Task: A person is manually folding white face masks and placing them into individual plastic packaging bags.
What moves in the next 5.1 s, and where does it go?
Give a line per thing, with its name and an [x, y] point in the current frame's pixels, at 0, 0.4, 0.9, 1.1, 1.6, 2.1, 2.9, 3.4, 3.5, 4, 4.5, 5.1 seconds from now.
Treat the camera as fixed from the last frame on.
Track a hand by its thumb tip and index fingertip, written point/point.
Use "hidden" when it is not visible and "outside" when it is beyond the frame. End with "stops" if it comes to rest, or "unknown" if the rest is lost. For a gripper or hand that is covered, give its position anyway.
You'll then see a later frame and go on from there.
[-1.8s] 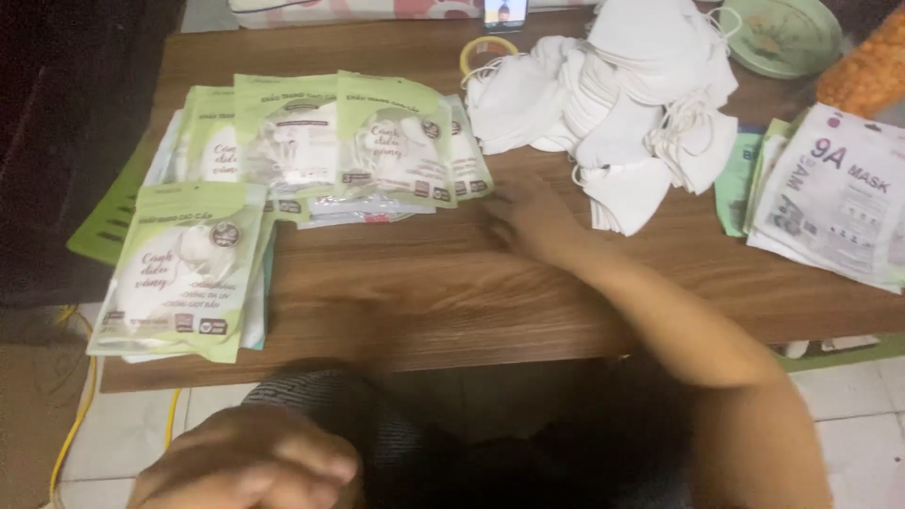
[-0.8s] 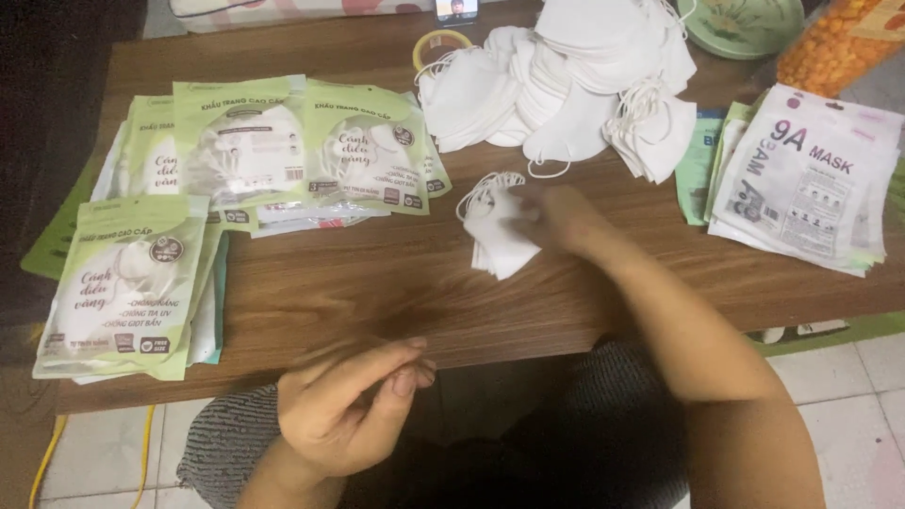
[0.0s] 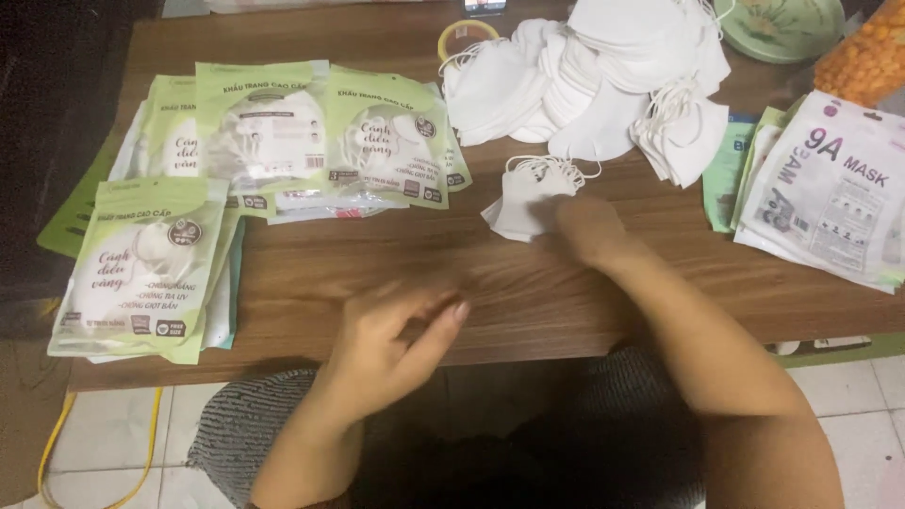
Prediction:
aligned stack of white face masks: hidden hidden hidden [490, 261] [460, 248] [445, 233] [482, 264] [485, 273] [477, 261] [438, 225] [436, 225] [484, 262]
white face mask: hidden hidden hidden hidden hidden hidden hidden hidden hidden hidden [534, 183] [499, 261]
left hand: [461, 310]/[465, 288] [468, 278]/[468, 261] [455, 271]/[455, 237] [469, 256]/[453, 215] [440, 233]/[446, 225] [423, 227]/[435, 217] [456, 241]/[465, 236] [465, 240]/[472, 233] [455, 238]/[460, 225] [411, 218]/[417, 204] [420, 221]/[423, 211] [458, 238]/[462, 233]
right hand: [540, 239]/[538, 215] [544, 230]/[540, 212] [548, 198]/[538, 188] [517, 247]/[505, 235] [532, 249]/[522, 218] [534, 231]/[521, 214] [506, 242]/[496, 238] [494, 247]/[487, 243] [498, 242]/[491, 236] [535, 248]/[522, 219] [549, 195]/[541, 183] [507, 235]/[499, 228]

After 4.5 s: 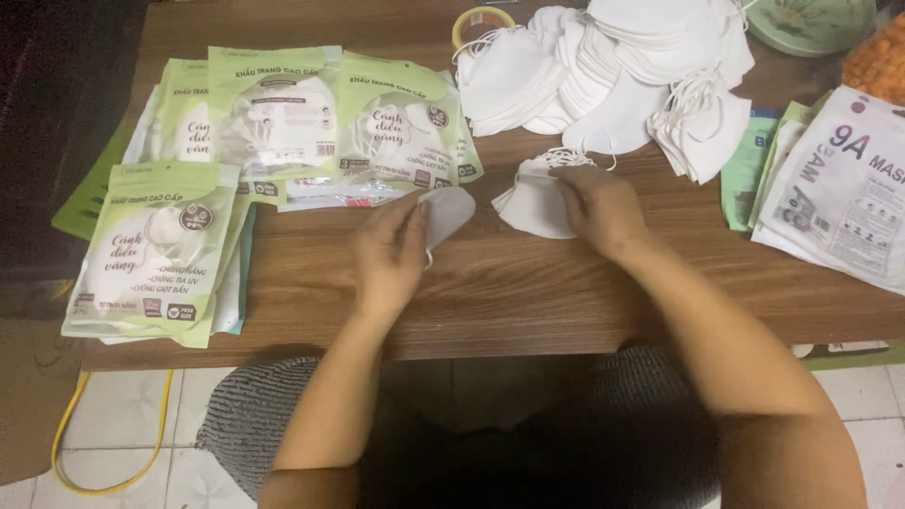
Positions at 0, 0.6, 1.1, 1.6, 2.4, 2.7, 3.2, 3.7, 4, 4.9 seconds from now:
aligned stack of white face masks: [444, 213] [491, 252] [490, 253] [490, 256] [452, 218] [447, 214] [449, 217] [452, 220] [456, 226] [458, 226]
white face mask: [544, 174] [507, 252] hidden hidden hidden hidden hidden hidden hidden hidden
left hand: [428, 209]/[431, 199] [466, 227]/[470, 222] [476, 230]/[478, 222] [476, 236]/[475, 215] [429, 218]/[443, 202] [431, 217]/[438, 198] [433, 217]/[440, 199] [432, 217]/[442, 201] stops
right hand: [559, 186]/[552, 174] [516, 226]/[508, 218] [501, 228]/[501, 212] [496, 235]/[492, 227] [546, 228]/[536, 202] [566, 189]/[558, 176] [540, 231]/[540, 212] [539, 237]/[533, 213] [539, 236]/[535, 211] [531, 234]/[535, 210]

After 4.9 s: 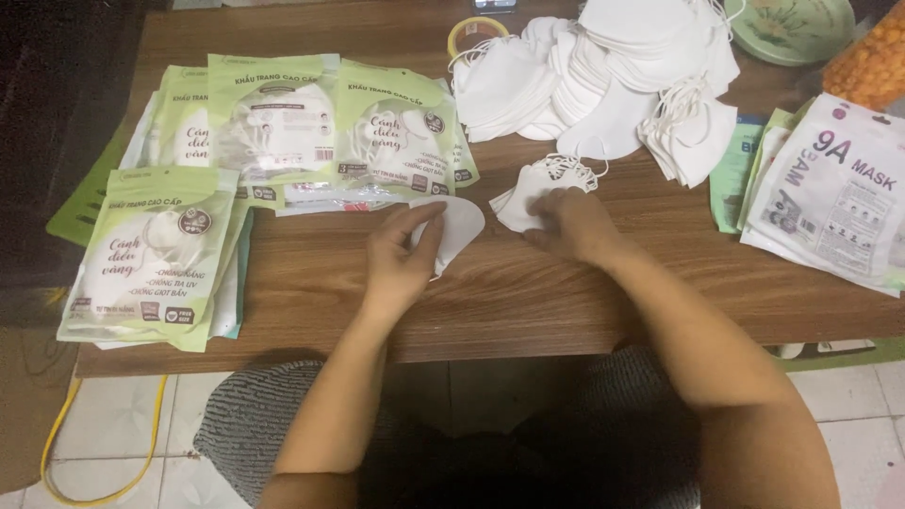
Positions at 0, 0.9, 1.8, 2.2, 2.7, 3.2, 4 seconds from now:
aligned stack of white face masks: [455, 228] [447, 222] [450, 226] [453, 233] [440, 219] [481, 264] [451, 233]
white face mask: hidden hidden hidden [539, 194] [521, 232] [494, 268] hidden
left hand: [436, 220]/[443, 205] [432, 218]/[439, 204] [436, 216]/[441, 212] [436, 214]/[440, 209] [432, 214]/[437, 208] [469, 232]/[469, 227] [429, 212]/[434, 208]
right hand: [527, 236]/[530, 213] [568, 189]/[556, 175] [528, 240]/[522, 213] [527, 227]/[521, 210] [533, 212]/[523, 197] [493, 237]/[487, 230] [535, 234]/[533, 203]

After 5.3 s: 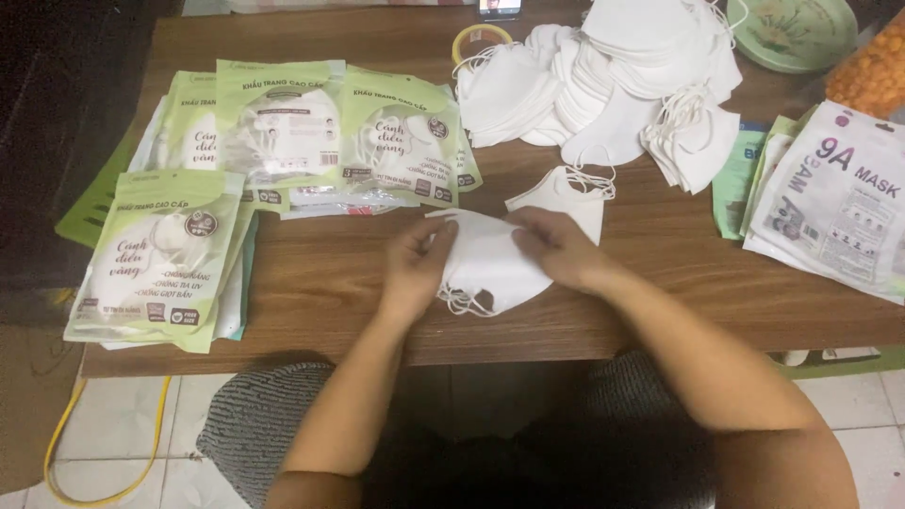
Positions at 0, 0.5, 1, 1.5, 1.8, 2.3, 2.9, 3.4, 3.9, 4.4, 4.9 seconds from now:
aligned stack of white face masks: [486, 259] [480, 253] [492, 256] [484, 260] [480, 257] [476, 257] [485, 261] [464, 254] [459, 247] [471, 259] [457, 252]
white face mask: hidden hidden hidden hidden hidden hidden [545, 199] [542, 231] [464, 246] hidden hidden
left hand: [457, 226]/[460, 222] [457, 227]/[459, 223] [476, 250]/[469, 201] [463, 250]/[475, 242] [453, 247]/[458, 236] [454, 245]/[461, 234] [464, 250]/[469, 236] [458, 238]/[455, 236] [449, 240]/[452, 234] [452, 241]/[461, 240] [445, 241]/[453, 237]
right hand: [520, 230]/[504, 220] [493, 248]/[506, 197] [488, 251]/[495, 237] [505, 228]/[509, 221] [546, 242]/[547, 205] [545, 245]/[542, 208] [564, 232]/[550, 208] [574, 219]/[558, 201] [556, 222]/[550, 200] [555, 236]/[547, 210] [594, 199]/[583, 171]

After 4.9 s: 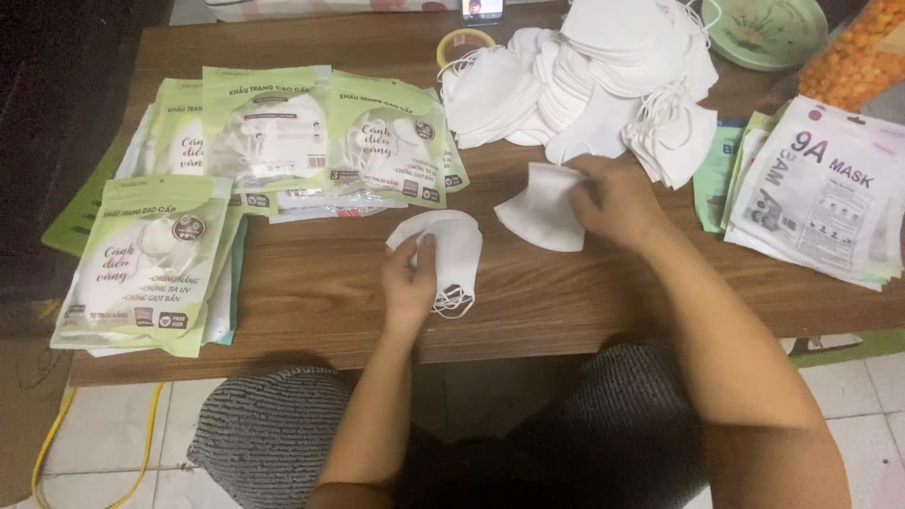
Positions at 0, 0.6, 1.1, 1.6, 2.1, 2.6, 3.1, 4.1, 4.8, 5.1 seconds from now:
small stack of white face masks: [537, 221] [537, 221] [537, 221] [537, 221] [548, 198] [539, 240] hidden hidden hidden hidden
aligned stack of white face masks: [445, 252] [471, 271] [458, 253] [453, 254] [446, 252] [441, 253] [479, 270] [449, 250] [481, 274] [483, 263]
white face mask: [552, 192] [481, 278] hidden hidden hidden hidden hidden hidden hidden hidden
white face mask: hidden hidden hidden hidden hidden hidden [493, 277] [538, 206] [489, 277] hidden
left hand: [433, 240]/[440, 237] [456, 245]/[457, 246] [437, 243]/[440, 237] [428, 246]/[432, 241] [426, 242]/[429, 238] [425, 243]/[426, 240] [443, 242]/[458, 245] [413, 234]/[422, 234] [459, 246]/[458, 251] [455, 247]/[447, 247]
right hand: [577, 197]/[566, 170] [488, 254]/[478, 240] [536, 250]/[535, 224] [531, 245]/[533, 222] [543, 217]/[546, 208] [520, 218]/[507, 211] [474, 242]/[483, 252] [555, 179]/[544, 173] [486, 238]/[484, 237] [512, 226]/[513, 215]

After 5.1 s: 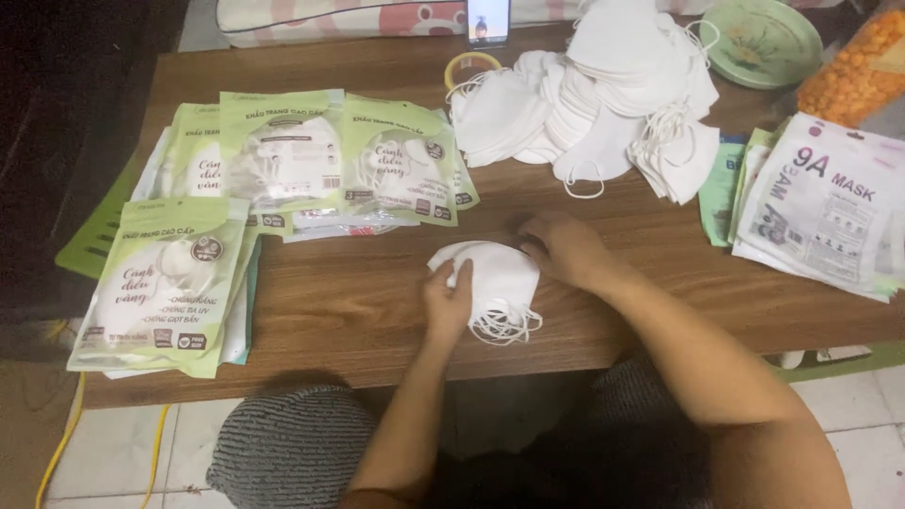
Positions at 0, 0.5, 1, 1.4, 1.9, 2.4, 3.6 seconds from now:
aligned stack of white face masks: [493, 280] [501, 279] [501, 277] [497, 278] [437, 248] [442, 257] [486, 280]
thick bunch of white face masks: [495, 117] [495, 117] [490, 101] [528, 137] [556, 201] [553, 235] [583, 203]
left hand: [466, 264]/[457, 264] [475, 263]/[473, 264] [473, 263]/[470, 264] [471, 265]/[469, 266] [410, 239]/[412, 239] [408, 249]/[409, 245] [453, 262]/[449, 264]
right hand: [524, 244]/[524, 233] [503, 164]/[479, 132] [494, 134]/[487, 105] [560, 154]/[557, 110] [559, 207]/[587, 180] [559, 256]/[561, 186] [606, 211]/[604, 188]

